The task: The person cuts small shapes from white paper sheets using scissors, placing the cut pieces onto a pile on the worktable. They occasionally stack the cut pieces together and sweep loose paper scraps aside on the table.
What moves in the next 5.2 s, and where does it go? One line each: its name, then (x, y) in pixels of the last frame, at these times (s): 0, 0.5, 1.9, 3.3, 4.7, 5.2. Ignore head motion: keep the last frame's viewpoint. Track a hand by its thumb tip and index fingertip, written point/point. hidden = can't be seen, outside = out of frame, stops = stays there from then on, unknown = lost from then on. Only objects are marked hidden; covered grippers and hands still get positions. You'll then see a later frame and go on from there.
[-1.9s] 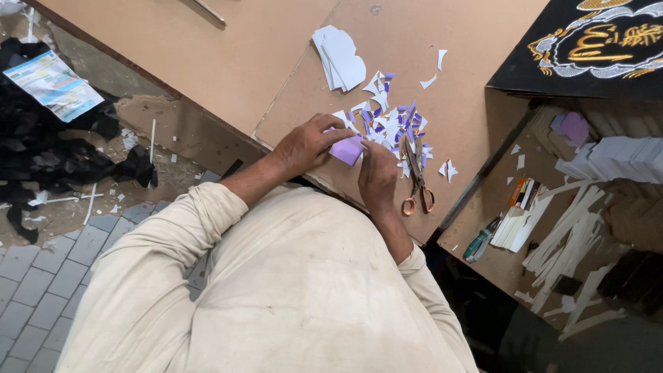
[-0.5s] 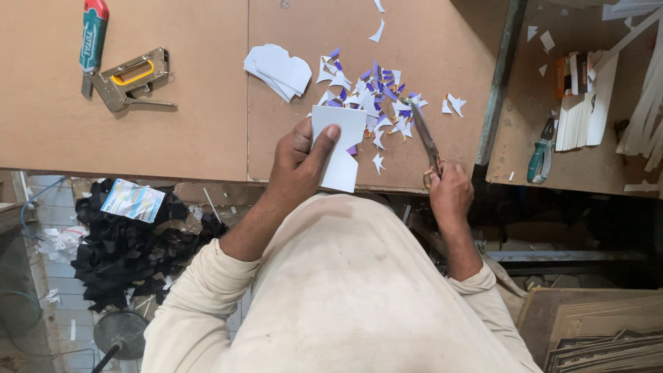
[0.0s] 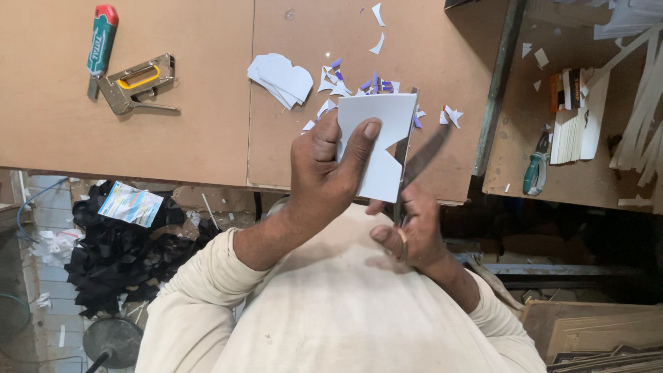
large metal scissors with copper handles: (400, 181) (398, 174) (425, 149) (402, 175) (408, 136) (408, 136)
small stack of white paper cards: (373, 145) (380, 154) (369, 173) (372, 147) (285, 76) (285, 76)
small stack of white paper cards: hidden hidden (328, 144) hidden (307, 151) (309, 152)
left hand: (373, 127)/(370, 132) (375, 139)/(376, 137) (380, 178)/(387, 180) (370, 156)/(361, 166) (276, 149)/(274, 154) (298, 158)/(298, 137)
right hand: (370, 225)/(375, 203) (366, 211)/(363, 193) (405, 191)/(401, 183) (391, 211)/(397, 203) (317, 164)/(312, 153) (315, 151)/(312, 144)

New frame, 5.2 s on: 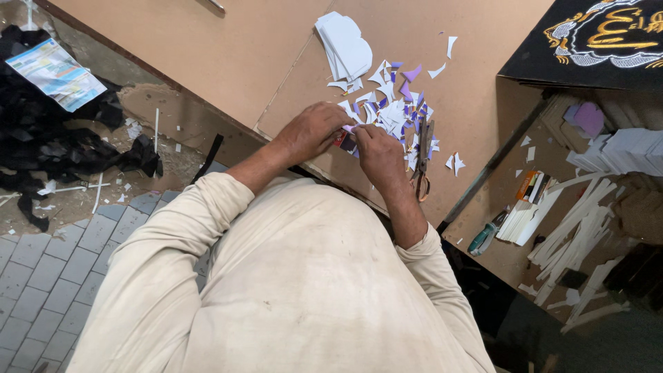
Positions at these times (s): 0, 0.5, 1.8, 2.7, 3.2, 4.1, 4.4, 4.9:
large metal scissors with copper handles: (422, 161) (422, 161) (422, 161) (426, 174) (441, 204) (430, 211) (429, 222) (460, 205)
small stack of white paper cards: (348, 133) (358, 131) (362, 141) (363, 145) (401, 165) (421, 196) (413, 204) (413, 183)
left hand: (343, 133)/(359, 115) (351, 126)/(365, 112) (361, 142)/(377, 129) (386, 135)/(384, 135) (429, 149)/(427, 149) (467, 181)/(463, 185) (461, 203)/(449, 209) (455, 172)/(449, 177)
right hand: (352, 134)/(353, 126) (362, 133)/(366, 117) (370, 134)/(375, 126) (415, 191)/(429, 187) (409, 212)/(412, 210) (413, 232)/(415, 211) (411, 241)/(416, 239) (422, 223)/(431, 205)

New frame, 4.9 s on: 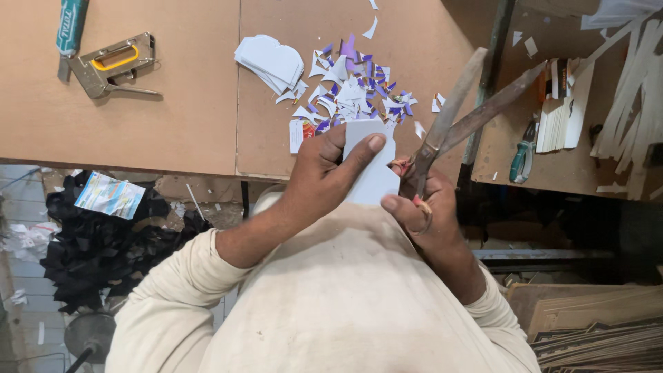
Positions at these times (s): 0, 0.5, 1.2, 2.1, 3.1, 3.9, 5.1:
large metal scissors with copper handles: (424, 161) (405, 161) (393, 177) (402, 135) (397, 134) (397, 134) (426, 167)
small stack of white paper cards: (370, 162) (340, 132) (357, 130) (272, 61) stops
small stack of white paper cards: (305, 135) (305, 135) (305, 135) (305, 135) (290, 142) (314, 139) (379, 133)
left hand: (375, 143)/(382, 146) (351, 142)/(356, 139) (368, 144)/(375, 134) (263, 87)/(254, 90) (300, 147)/(301, 129) (314, 139)/(317, 124) (369, 121)/(373, 118)
right hand: (388, 199)/(394, 175) (385, 202)/(380, 167) (373, 210)/(375, 196) (399, 158)/(411, 148) (310, 146)/(304, 136) (325, 136)/(317, 125) (389, 201)/(393, 194)

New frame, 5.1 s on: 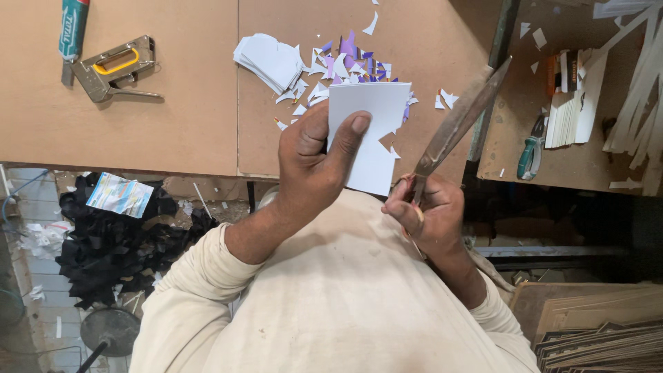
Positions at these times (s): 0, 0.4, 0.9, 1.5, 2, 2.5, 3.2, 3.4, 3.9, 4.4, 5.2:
large metal scissors with copper handles: (426, 166) (404, 167) (405, 181) (421, 175) (437, 152) (402, 174) (398, 177) (397, 178) (393, 182) (408, 131) (381, 135)
small stack of white paper cards: (367, 135) (387, 152) (377, 166) (371, 169) (375, 167) (364, 118) (365, 123) (372, 135) (364, 136) (271, 59) (273, 60)
left hand: (362, 121)/(368, 117) (383, 140)/(383, 130) (380, 151)/(375, 162) (379, 153)/(388, 161) (386, 180)/(391, 176) (379, 129)/(383, 126) (375, 135)/(380, 129) (373, 147)/(379, 134) (365, 160)/(368, 157) (280, 72)/(276, 86) (257, 133)/(255, 136)
right hand: (387, 201)/(392, 194) (370, 209)/(373, 179) (390, 214)/(385, 191) (401, 197)/(404, 202) (409, 197)/(402, 185) (379, 228)/(384, 168) (379, 202)/(378, 181) (383, 215)/(375, 191) (384, 210)/(396, 210) (395, 156)/(418, 154) (306, 150)/(299, 139)

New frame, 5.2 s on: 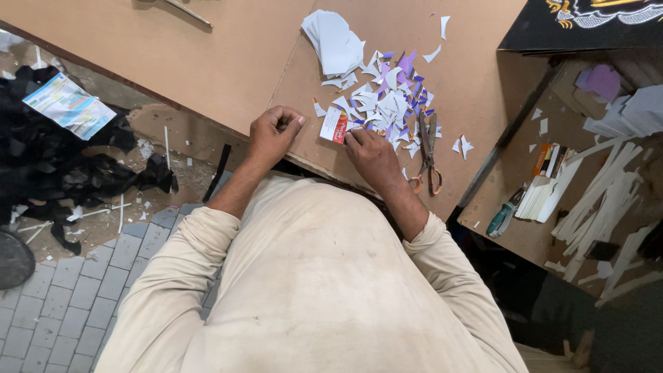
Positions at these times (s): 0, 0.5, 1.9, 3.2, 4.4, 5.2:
large metal scissors with copper handles: (428, 155) (428, 155) (444, 172) (535, 258) (535, 238) (524, 259)
small stack of white paper cards: (341, 127) (359, 122) (378, 151) (498, 232) (461, 209) (455, 188)
left hand: (313, 107)/(308, 110) (346, 135)/(364, 117) (404, 147)/(392, 148) (566, 250)/(559, 245) (508, 218)/(502, 212) (508, 222)/(501, 219)
right hand: (345, 142)/(344, 130) (361, 129)/(362, 120) (429, 189)/(446, 181) (497, 277)/(489, 264) (500, 267)/(490, 244) (496, 294)/(478, 249)

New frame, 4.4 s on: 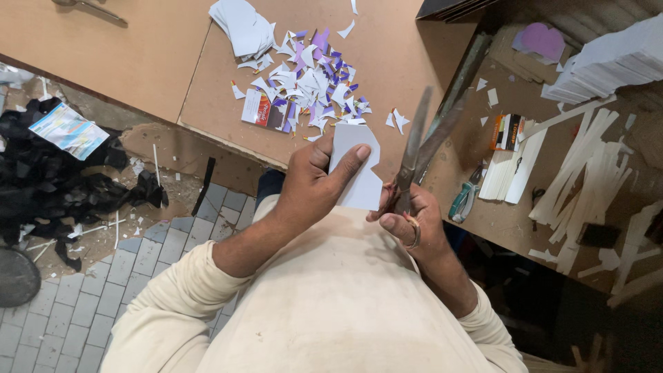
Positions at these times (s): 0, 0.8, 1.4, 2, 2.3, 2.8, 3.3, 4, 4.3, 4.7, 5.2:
large metal scissors with copper handles: (406, 176) (372, 188) (368, 189) (362, 190) (358, 161) (365, 137) stops
small stack of white paper cards: (356, 166) (339, 139) (335, 142) (334, 158) (330, 128) (241, 20) stops
left hand: (362, 151)/(365, 150) (345, 148)/(351, 151) (330, 153)/(337, 148) (322, 167)/(320, 172) (322, 131)/(321, 135) (211, 61)/(201, 71) (218, 98)/(213, 88) (238, 118)/(231, 80) (235, 114)/(232, 85) (227, 93)/(229, 76) (246, 108)/(250, 85)
right hand: (383, 216)/(380, 197) (353, 235)/(356, 197) (349, 224)/(352, 216) (352, 221)/(362, 214) (345, 189)/(358, 188) (354, 149)/(366, 136) (247, 120)/(248, 103) (254, 116)/(252, 106) (253, 116)/(250, 105) (241, 104)/(240, 85) (256, 100)/(249, 88)

